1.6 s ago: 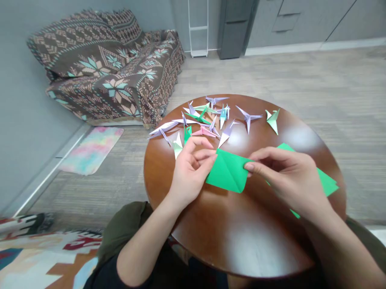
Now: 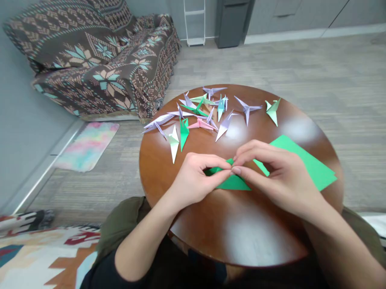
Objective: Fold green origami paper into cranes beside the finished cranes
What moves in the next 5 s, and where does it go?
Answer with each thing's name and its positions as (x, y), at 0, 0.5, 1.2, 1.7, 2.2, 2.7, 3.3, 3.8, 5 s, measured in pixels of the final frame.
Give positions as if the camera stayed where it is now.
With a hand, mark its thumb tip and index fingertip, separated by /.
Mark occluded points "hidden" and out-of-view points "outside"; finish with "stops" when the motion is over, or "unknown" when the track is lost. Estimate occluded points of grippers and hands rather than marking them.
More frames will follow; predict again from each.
creased green origami paper: (232, 180) (234, 183) (239, 184) (231, 182) (231, 182) (230, 182) (229, 177) (231, 180) (241, 166)
left hand: (232, 172)/(236, 176) (235, 177)/(236, 181) (245, 181)/(236, 184) (235, 169)/(233, 171) (234, 168)/(233, 171) (236, 169)/(234, 171) (236, 167)/(234, 160) (233, 169)/(229, 164) (235, 166)/(223, 159)
right hand: (233, 171)/(237, 174) (238, 167)/(244, 176) (242, 160)/(246, 168) (237, 170)/(239, 178) (234, 172)/(235, 177) (233, 171)/(234, 178) (234, 170)/(235, 175) (230, 172)/(232, 171) (241, 170)/(253, 150)

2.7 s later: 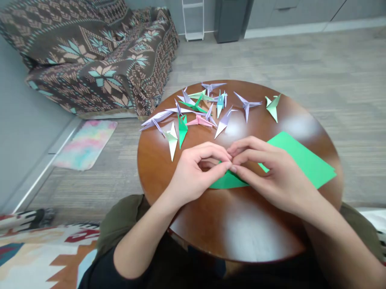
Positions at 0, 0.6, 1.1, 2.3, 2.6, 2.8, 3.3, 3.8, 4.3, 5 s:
creased green origami paper: (229, 179) (228, 175) (230, 177) (240, 163) (240, 162) (246, 164) (246, 165) (237, 160) (229, 161) (224, 164)
left hand: (235, 166)/(233, 168) (235, 165)/(233, 157) (232, 166)/(228, 161) (234, 163)/(222, 156) (238, 170)/(228, 165) (237, 173)/(233, 171) (231, 173)/(232, 174) (228, 170)/(225, 173) (223, 168)/(215, 174) (224, 172)/(219, 177)
right hand: (232, 168)/(233, 175) (233, 167)/(234, 172) (229, 170)/(231, 168) (240, 167)/(252, 146) (239, 164)/(256, 144) (237, 171)/(251, 148) (238, 173)/(248, 153) (240, 168)/(250, 154) (242, 165)/(251, 153) (244, 166)/(247, 158)

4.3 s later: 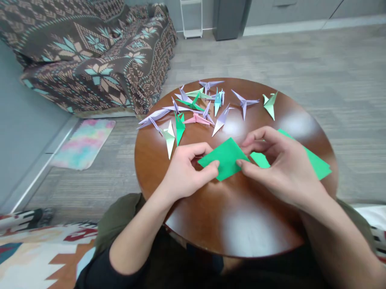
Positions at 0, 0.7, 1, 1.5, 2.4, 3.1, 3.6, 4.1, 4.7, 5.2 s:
creased green origami paper: (224, 159) (220, 162) (218, 160) (218, 163) (228, 155) (216, 151) (219, 155) (225, 150) (213, 161) (211, 173)
left hand: (219, 166)/(211, 172) (220, 170)/(215, 175) (216, 167)/(212, 172) (226, 173)/(223, 174) (205, 160)/(200, 166) (214, 155)/(203, 159) (219, 157)/(209, 158) (222, 177)/(218, 152) (204, 148)/(202, 136) (205, 164)/(206, 134)
right hand: (238, 163)/(246, 150) (239, 164)/(242, 155) (244, 162)/(247, 153) (228, 171)/(232, 176) (242, 161)/(247, 168) (248, 145)/(249, 150) (237, 156)/(225, 148) (232, 157)/(236, 156) (237, 165)/(236, 169) (217, 178)/(227, 158)

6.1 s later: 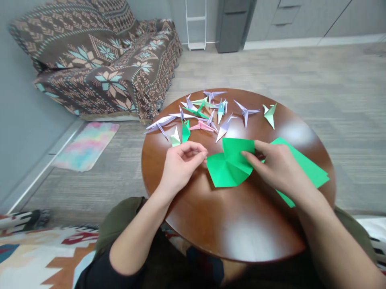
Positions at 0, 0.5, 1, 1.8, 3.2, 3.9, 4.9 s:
creased green origami paper: (230, 164) (227, 152) (224, 164) (222, 159) (223, 155) (224, 153) (255, 146)
left hand: (211, 153)/(206, 154) (217, 158)/(211, 139) (216, 167)/(217, 150) (214, 156)/(217, 151) (202, 149)/(210, 144) (207, 144)/(208, 136) (267, 169)/(246, 98)
right hand: (244, 154)/(257, 162) (242, 153)/(251, 162) (241, 156)/(238, 150) (243, 151)/(252, 153) (244, 156)/(248, 128) (252, 145)/(263, 126) (268, 145)/(272, 143)

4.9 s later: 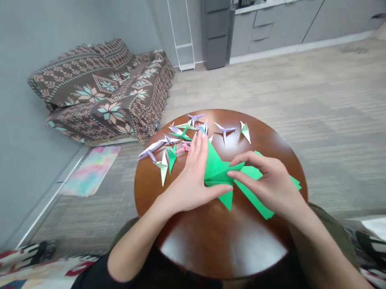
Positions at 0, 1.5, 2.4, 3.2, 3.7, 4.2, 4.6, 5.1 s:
creased green origami paper: (219, 173) (220, 169) (223, 172) (220, 174) (216, 168) (218, 172) (218, 177) (211, 207)
left hand: (231, 191)/(209, 133) (212, 152)/(217, 167) (207, 153)/(218, 150) (203, 151)/(204, 151) (202, 151)/(209, 149) (209, 155)/(215, 151) (216, 159)/(220, 155) (237, 194)/(241, 197)
right hand: (228, 171)/(231, 169) (227, 166)/(231, 163) (226, 169)/(231, 169) (223, 173)/(222, 170) (221, 178)/(208, 161) (228, 179)/(209, 163) (216, 195)/(209, 175) (232, 178)/(229, 180)

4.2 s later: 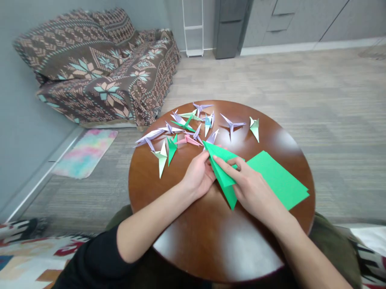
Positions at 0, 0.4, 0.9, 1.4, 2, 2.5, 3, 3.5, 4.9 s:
creased green origami paper: (222, 169) (222, 174) (214, 207) (212, 205) (214, 199) (213, 200) (213, 200) (220, 194) (219, 198)
left hand: (214, 149)/(221, 146) (222, 155)/(226, 150) (247, 197)/(248, 200) (242, 200)/(241, 199) (237, 195)/(224, 188) (233, 195)/(224, 194) (233, 194)/(225, 194) (238, 184)/(239, 170) (233, 186)/(240, 169)
right hand: (232, 178)/(213, 158) (219, 193)/(212, 171) (239, 178)/(235, 180) (242, 179)/(240, 180) (243, 181)/(242, 177) (240, 187)/(239, 182) (245, 180)/(242, 173) (230, 183)/(235, 182) (245, 162)/(246, 169)

